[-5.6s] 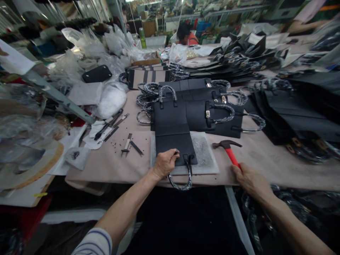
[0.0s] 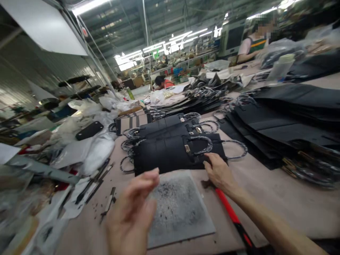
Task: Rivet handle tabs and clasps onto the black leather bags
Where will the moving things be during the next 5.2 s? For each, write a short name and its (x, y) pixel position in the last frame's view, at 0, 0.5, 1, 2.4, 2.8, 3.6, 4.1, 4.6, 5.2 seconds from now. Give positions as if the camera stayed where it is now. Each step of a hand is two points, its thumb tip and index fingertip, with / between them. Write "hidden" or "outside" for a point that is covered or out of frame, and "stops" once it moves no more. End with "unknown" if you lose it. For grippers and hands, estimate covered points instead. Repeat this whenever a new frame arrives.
black leather bag panel with handles: (167, 154) (166, 156) (158, 176) (161, 179) (161, 177) (164, 175) stops
silver metal punch with crosspiece: (109, 203) (109, 203) (109, 203) (109, 203) (109, 203) (111, 199) (106, 206) (128, 213) (132, 227)
left hand: (145, 186)/(141, 174) (127, 167)/(126, 169) (112, 170)/(112, 170) (161, 224)/(163, 216) (158, 226)/(163, 218) (115, 206)/(109, 209) (112, 209)/(112, 208) (137, 217)/(138, 212) (142, 228)/(138, 222)

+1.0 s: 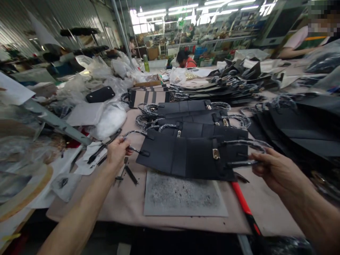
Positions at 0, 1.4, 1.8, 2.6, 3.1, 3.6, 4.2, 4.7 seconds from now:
black leather bag panel with handles: (183, 157) (176, 161) (176, 159) stops
silver metal punch with crosspiece: (121, 172) (121, 172) (121, 172) (123, 167) (125, 172) (148, 184) (154, 197) (150, 195)
left hand: (130, 140)/(129, 140) (175, 198)/(178, 193) (173, 199)/(179, 194) (126, 173)/(120, 174) (131, 176)/(128, 175) (157, 189)/(156, 184) (162, 199)/(159, 194) (159, 197)/(157, 193)
right hand: (246, 153)/(249, 149) (205, 224)/(207, 234) (175, 199)/(174, 191) (177, 196)/(173, 190) (179, 203)/(171, 198) (174, 209)/(167, 204) stops

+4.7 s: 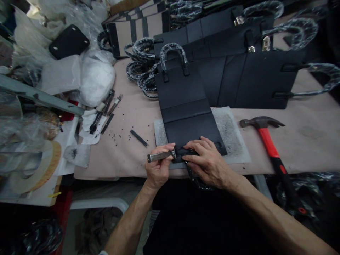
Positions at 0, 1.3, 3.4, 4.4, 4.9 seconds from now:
red-handled claw hammer: (271, 147) (271, 147) (278, 164) (248, 154) (226, 147)
silver metal punch with crosspiece: (161, 156) (161, 161) (178, 147) (178, 147) (178, 150)
left hand: (172, 156)/(169, 152) (172, 158)/(169, 156) (179, 154)/(182, 152) stops
right hand: (190, 163)/(183, 160) (190, 163)/(184, 159) (273, 168)/(274, 169) unknown

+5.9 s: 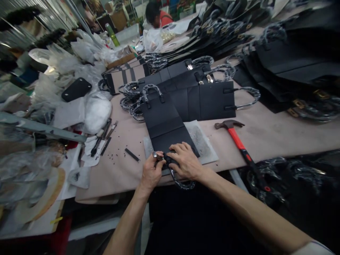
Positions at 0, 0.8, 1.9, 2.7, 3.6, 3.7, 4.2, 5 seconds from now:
silver metal punch with crosspiece: (158, 157) (158, 165) (175, 145) (179, 146) (180, 144) (181, 144) (191, 142) (190, 144)
left hand: (162, 159)/(163, 157) (162, 161)/(162, 160) (183, 149)/(182, 146) (187, 150)/(186, 147) (188, 150)/(187, 147) (188, 150)/(187, 146) (191, 148)/(193, 147) (191, 151)/(194, 149)
right hand: (172, 164)/(168, 155) (172, 162)/(166, 155) (202, 159)/(193, 156) (201, 159)/(192, 156) (201, 160)/(192, 156) (201, 160)/(192, 156) (200, 159)/(192, 156) (234, 151)/(238, 152)

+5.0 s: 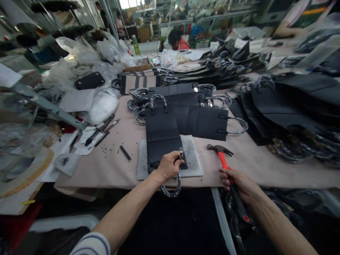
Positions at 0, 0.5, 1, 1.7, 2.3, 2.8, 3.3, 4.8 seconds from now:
red-handled claw hammer: (226, 169) (216, 160) (274, 145) (221, 156) (224, 160) stops
silver metal punch with crosspiece: (181, 154) (182, 155) (183, 156) (183, 158) (161, 139) (111, 152) (107, 156) (107, 156)
left hand: (181, 161)/(184, 160) (181, 161)/(182, 162) (181, 161)/(183, 163) (182, 161)/(184, 158) (164, 138)/(162, 142) (113, 154)/(112, 161) (162, 166)/(160, 165) (148, 169)/(157, 166)
right hand: (218, 169)/(221, 171) (217, 172)/(227, 180) (242, 163)/(242, 171) (217, 160)/(217, 157) (184, 165)/(185, 160) (183, 167)/(184, 159) (179, 163)/(176, 159) (182, 168)/(172, 163)

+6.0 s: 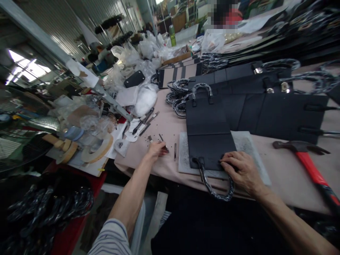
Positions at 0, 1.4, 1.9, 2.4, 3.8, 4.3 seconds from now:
dark flat pronged punch: hidden (170, 146) (168, 151) (170, 151) (198, 152) (199, 152)

